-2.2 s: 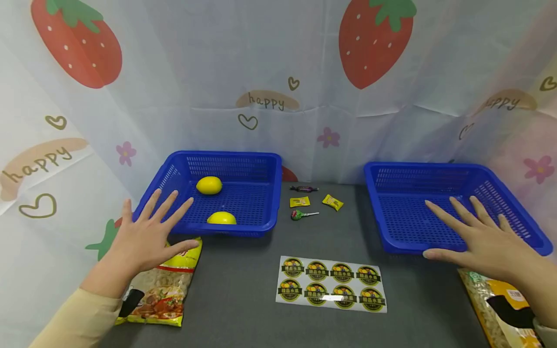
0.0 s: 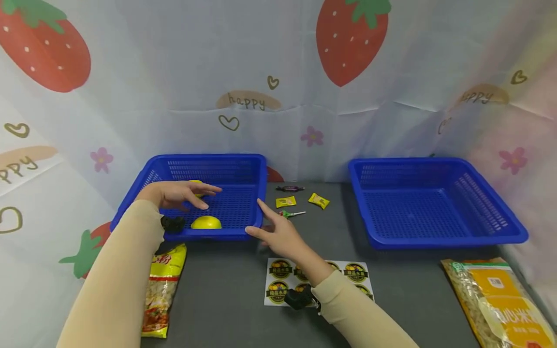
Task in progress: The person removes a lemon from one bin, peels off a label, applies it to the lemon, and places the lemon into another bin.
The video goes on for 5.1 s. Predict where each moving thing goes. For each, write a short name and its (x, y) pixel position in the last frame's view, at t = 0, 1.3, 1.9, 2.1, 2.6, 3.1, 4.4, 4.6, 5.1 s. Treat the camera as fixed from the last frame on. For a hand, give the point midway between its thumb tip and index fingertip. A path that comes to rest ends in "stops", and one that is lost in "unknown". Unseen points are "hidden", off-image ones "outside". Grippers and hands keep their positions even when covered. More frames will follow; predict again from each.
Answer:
yellow lemon: (206, 224) (213, 208) (216, 206) (219, 205) (237, 210) (274, 218) (307, 233) stops
left hand: (217, 200) (222, 204) (221, 200) (223, 198) (237, 197) (268, 207) (297, 225) (297, 225) (295, 232)
right hand: (250, 210) (251, 210) (252, 209) (253, 208) (265, 204) (279, 209) (308, 226) (309, 226) (313, 226)

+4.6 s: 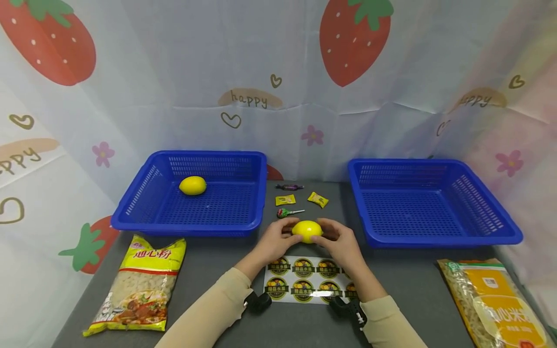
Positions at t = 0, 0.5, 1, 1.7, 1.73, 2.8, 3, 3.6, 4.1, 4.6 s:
left hand: (297, 223) (294, 230) (285, 248) (278, 254) (278, 253) (275, 250) (276, 251) stops
right hand: (308, 224) (312, 224) (312, 256) (311, 255) (311, 256) (309, 254) (308, 258) (308, 251) (313, 223) (300, 229)

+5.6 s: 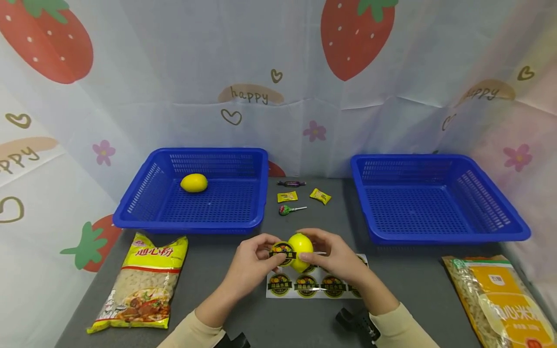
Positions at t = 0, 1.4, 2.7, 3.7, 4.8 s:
round black and gold label: (282, 253) (283, 254) (290, 252) (299, 250) (302, 246)

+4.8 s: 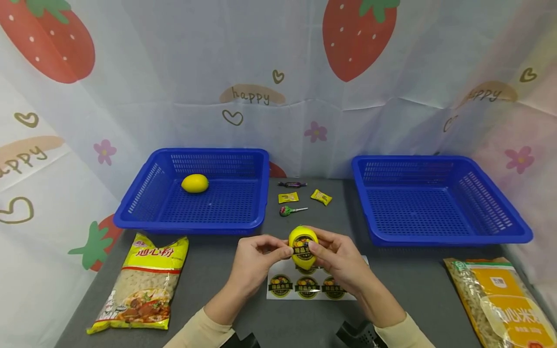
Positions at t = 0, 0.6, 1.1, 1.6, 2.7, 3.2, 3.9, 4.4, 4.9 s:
yellow lemon: (303, 247) (304, 244) (304, 249) (307, 246) (313, 253) (310, 251) (312, 251) (324, 248) (381, 220)
round black and gold label: (303, 247) (305, 246) (303, 252) (308, 248) (314, 256) (310, 250) (314, 250) (327, 246) (389, 216)
left hand: (287, 243) (295, 236) (295, 240) (294, 238) (301, 240) (299, 238) (301, 237) (312, 233) (364, 211)
right hand: (300, 230) (300, 227) (300, 229) (303, 226) (339, 213) (384, 203) (473, 193) (488, 213) (486, 215)

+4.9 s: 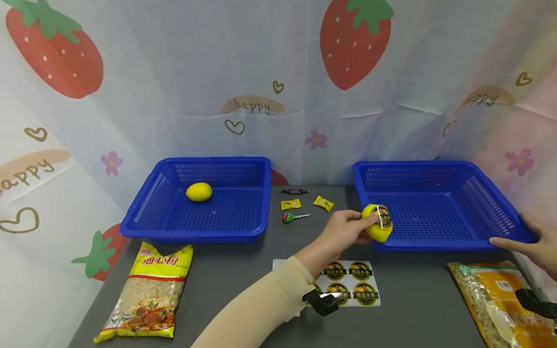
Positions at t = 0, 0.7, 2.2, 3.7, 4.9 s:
yellow lemon: (377, 222) (403, 203) stops
yellow lemon: (199, 191) (199, 191) (199, 191) (199, 192) (206, 174)
round black and gold label: (383, 217) (395, 206) stops
left hand: (365, 215) (368, 211) (246, 192) (202, 182) (213, 166)
right hand: (489, 218) (491, 219) (333, 205) (254, 213) (254, 213)

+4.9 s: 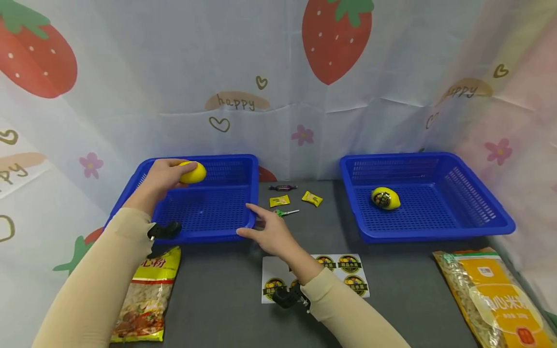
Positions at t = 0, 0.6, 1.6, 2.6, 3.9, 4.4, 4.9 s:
yellow lemon: (191, 173) (217, 201) (275, 219) (302, 231) stops
left hand: (198, 165) (218, 189) (269, 212) (293, 225) (293, 226) (287, 231) (280, 243)
right hand: (241, 212) (242, 214) (278, 213) (303, 225) (302, 222) (306, 223) (310, 258)

